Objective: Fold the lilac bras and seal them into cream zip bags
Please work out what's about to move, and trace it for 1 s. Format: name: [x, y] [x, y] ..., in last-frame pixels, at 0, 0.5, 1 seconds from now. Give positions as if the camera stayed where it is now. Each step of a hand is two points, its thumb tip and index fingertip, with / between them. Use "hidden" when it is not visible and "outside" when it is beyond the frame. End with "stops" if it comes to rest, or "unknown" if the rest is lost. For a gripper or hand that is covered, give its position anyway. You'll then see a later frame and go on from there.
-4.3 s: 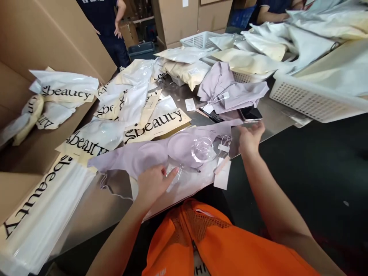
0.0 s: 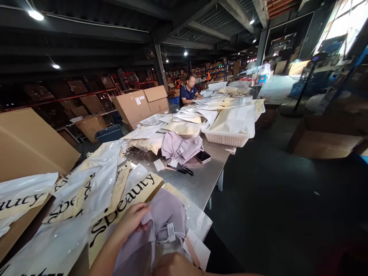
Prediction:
lilac bra: [158, 230] [154, 227] [147, 233]
left hand: [153, 206]/[147, 214] [146, 222]/[149, 218] [114, 236]/[117, 228]

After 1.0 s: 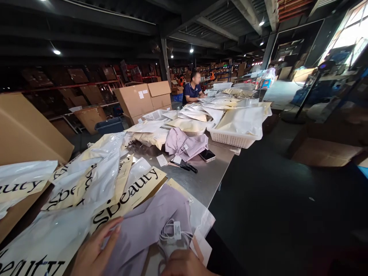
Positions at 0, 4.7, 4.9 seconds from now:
lilac bra: [151, 228] hidden [170, 247]
cream zip bag: [197, 215] [161, 220] [162, 220]
left hand: [118, 229]/[121, 221] [178, 232]/[178, 212] [160, 221]/[162, 205]

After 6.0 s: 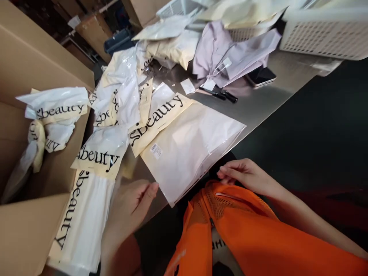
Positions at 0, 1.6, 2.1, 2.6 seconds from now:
cream zip bag: [191, 147] [230, 86] hidden hidden
right hand: [217, 171]/[217, 178] outside outside [216, 153]/[214, 147]

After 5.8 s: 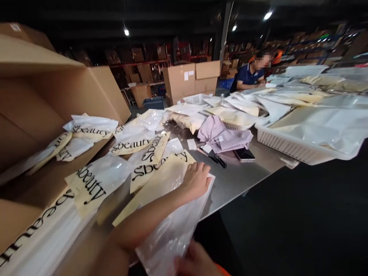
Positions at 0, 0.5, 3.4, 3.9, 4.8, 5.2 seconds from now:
cream zip bag: [167, 211] [170, 206] hidden hidden [188, 216] [188, 216]
clear plastic cup insert: hidden hidden hidden hidden [162, 196] [131, 210]
left hand: [210, 177]/[209, 173] [194, 222]/[189, 225] unknown
right hand: [174, 251]/[170, 252] [184, 236]/[191, 241] unknown

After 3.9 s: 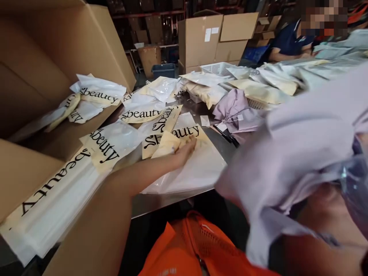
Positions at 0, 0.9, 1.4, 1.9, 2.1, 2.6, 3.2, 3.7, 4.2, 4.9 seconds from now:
lilac bra: hidden [187, 165] [184, 171] [186, 166] [196, 158] [206, 158] [185, 165] [167, 172] [173, 169] [180, 166]
clear plastic cup insert: hidden [173, 167] [145, 173] hidden hidden hidden hidden hidden hidden hidden

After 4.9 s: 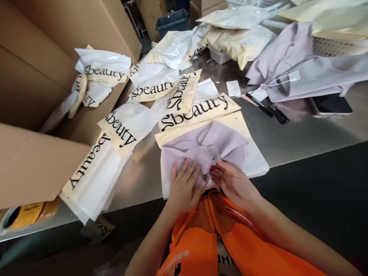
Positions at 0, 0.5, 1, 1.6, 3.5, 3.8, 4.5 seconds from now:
cream zip bag: [221, 138] [221, 138] [221, 138] hidden hidden hidden [230, 131]
lilac bra: [204, 152] [197, 145] [324, 162] hidden [225, 169] [222, 165] hidden
left hand: [199, 185]/[200, 167] [188, 199]/[192, 186] [194, 191]/[198, 181] unknown
right hand: [215, 159]/[215, 162] [215, 136]/[216, 138] outside/[313, 136] unknown

